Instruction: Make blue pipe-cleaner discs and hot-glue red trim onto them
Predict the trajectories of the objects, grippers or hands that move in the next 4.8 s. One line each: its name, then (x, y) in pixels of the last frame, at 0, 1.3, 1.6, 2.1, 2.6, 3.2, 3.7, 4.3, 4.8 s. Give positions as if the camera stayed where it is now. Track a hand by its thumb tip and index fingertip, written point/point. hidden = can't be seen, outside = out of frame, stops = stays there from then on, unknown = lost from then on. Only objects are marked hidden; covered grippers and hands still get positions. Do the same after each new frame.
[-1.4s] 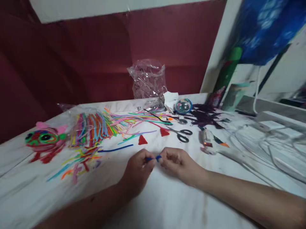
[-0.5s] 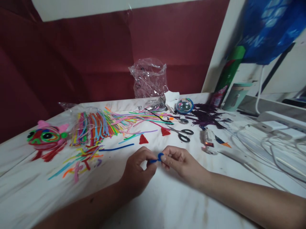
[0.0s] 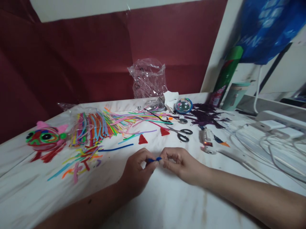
coiled blue pipe-cleaner disc: (158, 159) (160, 155) (159, 157) (159, 159) (159, 166) (159, 157) (159, 163) (159, 156) (157, 157)
left hand: (156, 163)/(155, 167) (155, 161)/(155, 163) (154, 159)/(155, 164) (154, 160)/(154, 163) (155, 168)/(154, 173) (157, 161)/(156, 168) (157, 165)/(155, 171) (158, 162)/(156, 166) (157, 162)/(154, 164)
right hand: (158, 163)/(165, 167) (159, 154)/(163, 161) (159, 156)/(164, 162) (160, 157)/(164, 164) (162, 168)/(166, 173) (159, 156)/(162, 163) (164, 165)/(165, 171) (159, 156)/(164, 163) (157, 159)/(161, 167)

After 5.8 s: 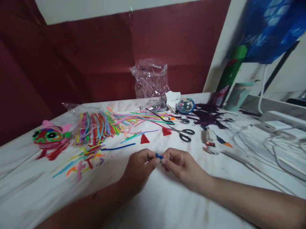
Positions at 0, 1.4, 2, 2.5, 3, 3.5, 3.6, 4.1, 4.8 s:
coiled blue pipe-cleaner disc: (160, 156) (159, 158) (157, 157) (157, 158) (156, 156) (156, 156) (156, 154) (157, 156) (163, 167)
white hot glue gun: (211, 142) (211, 142) (211, 142) (211, 142) (211, 140) (224, 137) (229, 139) (170, 143) (169, 145)
left hand: (159, 159)/(155, 164) (158, 158)/(154, 162) (156, 157)/(153, 161) (154, 158)/(152, 163) (154, 157)/(151, 162) (154, 155)/(151, 161) (154, 154)/(151, 160) (155, 155)/(152, 160) (160, 168)/(157, 170)
right hand: (160, 157)/(164, 165) (165, 161)/(157, 161) (175, 137)/(171, 137) (202, 118)/(197, 120) (225, 149)/(219, 148) (227, 147)/(221, 143) (222, 147)/(215, 146) (161, 154)/(164, 154) (160, 154)/(164, 156)

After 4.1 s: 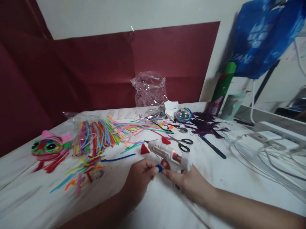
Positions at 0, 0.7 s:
coiled blue pipe-cleaner disc: (159, 169) (165, 181)
left hand: (157, 168)/(154, 173) (162, 182)/(159, 184)

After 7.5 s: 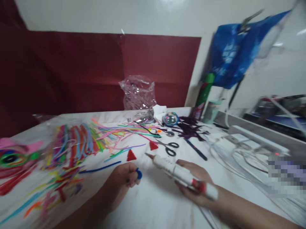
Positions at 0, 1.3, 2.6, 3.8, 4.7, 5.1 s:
coiled blue pipe-cleaner disc: (139, 174) (144, 188) (146, 183) (149, 182) (146, 180) (147, 176)
white hot glue gun: (183, 176) (187, 162) stops
left hand: (139, 176)/(133, 178) (144, 187)/(141, 188) (144, 184)/(142, 192) (145, 179)/(145, 188) (144, 177)/(141, 185) (146, 179)/(146, 183)
right hand: (178, 189)/(176, 184) (154, 187)/(144, 186) (151, 183)/(149, 190) (151, 179)/(153, 186) (153, 183)/(145, 177) (148, 178)/(151, 184)

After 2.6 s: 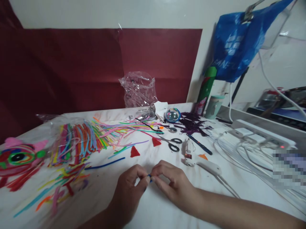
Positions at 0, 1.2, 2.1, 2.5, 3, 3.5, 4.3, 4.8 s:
coiled blue pipe-cleaner disc: (150, 177) (153, 176) (150, 174) (151, 170) (150, 173) (151, 174) (150, 176) (151, 172)
left hand: (148, 178)/(146, 186) (148, 174)/(149, 182) (147, 172)/(145, 179) (149, 173)/(149, 178) (148, 176)/(148, 180) (147, 173)/(146, 178) (145, 173)/(148, 180) (143, 168)/(145, 173)
right hand: (154, 177)/(153, 184) (155, 173)/(156, 180) (157, 177)/(148, 171) (151, 173)/(155, 178) (151, 172)/(155, 177) (152, 171)/(153, 176) (150, 174)/(154, 178) (151, 171)/(154, 177)

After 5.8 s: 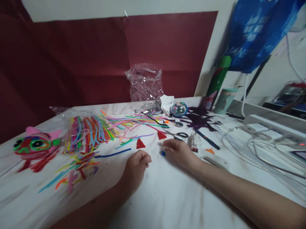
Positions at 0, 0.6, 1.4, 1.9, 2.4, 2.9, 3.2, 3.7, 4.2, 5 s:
long blue pipe cleaner: (113, 154) (113, 154) (114, 155) (155, 195) (151, 193) (143, 198) (137, 210) (146, 199) stops
left hand: (149, 157)/(148, 162) (131, 139)/(130, 142) (132, 147)/(131, 151) (163, 162)/(163, 169) (162, 167)/(162, 173) (160, 172)/(156, 178) (160, 174)/(157, 180) (160, 168)/(159, 178) (160, 169)/(157, 175) (159, 174)/(157, 176)
right hand: (164, 147)/(166, 146) (201, 117)/(201, 130) (179, 134)/(179, 138) (164, 161)/(162, 164) (163, 162)/(162, 161) (166, 169)/(162, 175) (165, 171)/(162, 178) (160, 166)/(163, 174) (163, 167)/(162, 175) (165, 170)/(164, 177)

